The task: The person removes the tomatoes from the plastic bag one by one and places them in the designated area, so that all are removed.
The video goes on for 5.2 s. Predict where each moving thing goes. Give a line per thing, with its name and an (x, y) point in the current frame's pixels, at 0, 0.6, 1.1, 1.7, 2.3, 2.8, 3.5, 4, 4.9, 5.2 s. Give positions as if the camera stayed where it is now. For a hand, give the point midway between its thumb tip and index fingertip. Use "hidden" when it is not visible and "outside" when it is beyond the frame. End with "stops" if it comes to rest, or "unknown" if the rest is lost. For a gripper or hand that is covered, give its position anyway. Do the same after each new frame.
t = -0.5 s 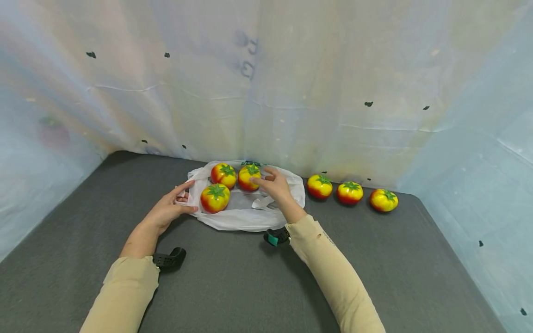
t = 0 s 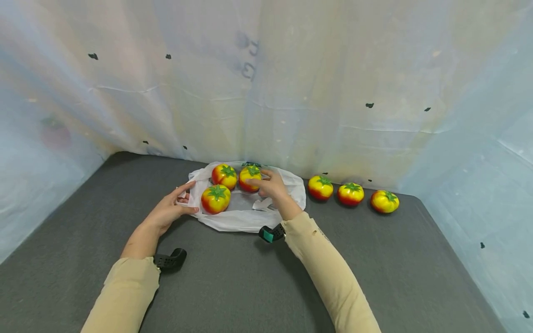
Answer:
red and yellow tomato: (250, 179) (251, 179) (255, 179) (261, 182) (275, 186) (288, 189) (305, 194) (319, 199) (319, 210) (319, 210)
right hand: (250, 175) (250, 175) (255, 176) (260, 180) (276, 184) (289, 186) (308, 190) (319, 195) (321, 206) (320, 206)

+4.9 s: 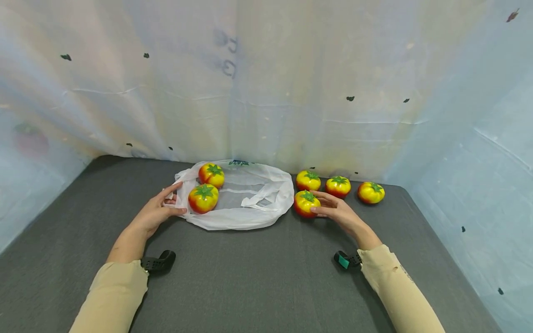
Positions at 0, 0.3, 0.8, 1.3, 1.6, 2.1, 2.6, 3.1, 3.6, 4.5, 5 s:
right hand: (308, 200) (308, 201) (310, 199) (316, 193) (318, 186) (310, 176) (294, 171) (272, 171) (252, 176) (218, 186) (208, 191)

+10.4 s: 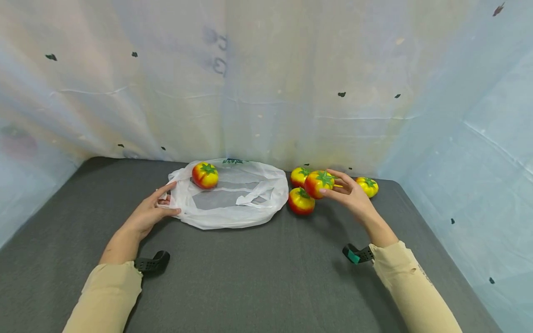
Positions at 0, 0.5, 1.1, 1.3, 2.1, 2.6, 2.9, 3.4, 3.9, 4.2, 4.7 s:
red and yellow tomato: (319, 184) (329, 190) (334, 200) (334, 202) (332, 203) stops
right hand: (322, 181) (332, 186) (336, 196) (336, 198) (337, 199) (345, 193) (346, 188) (329, 179) (297, 174) (281, 172) (258, 170)

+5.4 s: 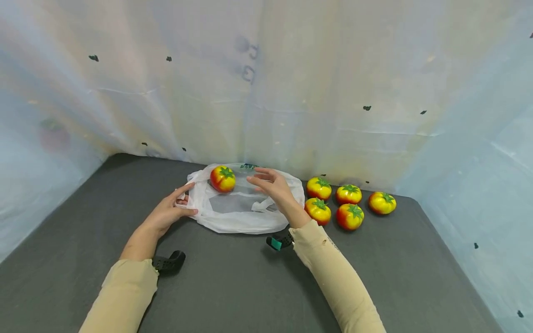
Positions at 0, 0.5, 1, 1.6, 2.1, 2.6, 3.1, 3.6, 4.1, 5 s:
red and yellow tomato: (222, 179) (222, 179) (222, 179) (223, 179) (224, 181) (231, 183) (245, 190) (258, 193) (273, 194) (292, 196)
right hand: (247, 174) (237, 171) (229, 173) (223, 176) (224, 177) (231, 180) (246, 187) (259, 190) (274, 191) (295, 192)

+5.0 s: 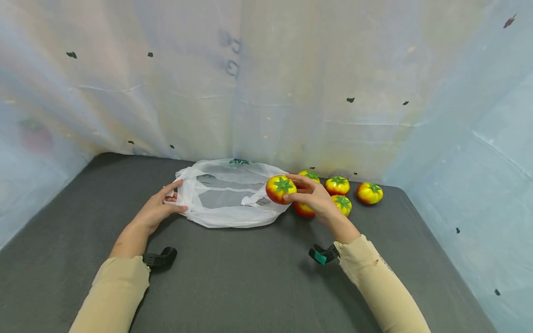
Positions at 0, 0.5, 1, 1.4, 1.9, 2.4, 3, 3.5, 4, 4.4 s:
red and yellow tomato: (281, 190) (294, 189) (307, 188) (319, 187) (331, 185) (341, 185) (358, 190) (364, 195) (367, 204) (367, 210)
right hand: (283, 186) (295, 186) (309, 186) (322, 185) (335, 183) (344, 183) (362, 187) (368, 193) (370, 201) (371, 206)

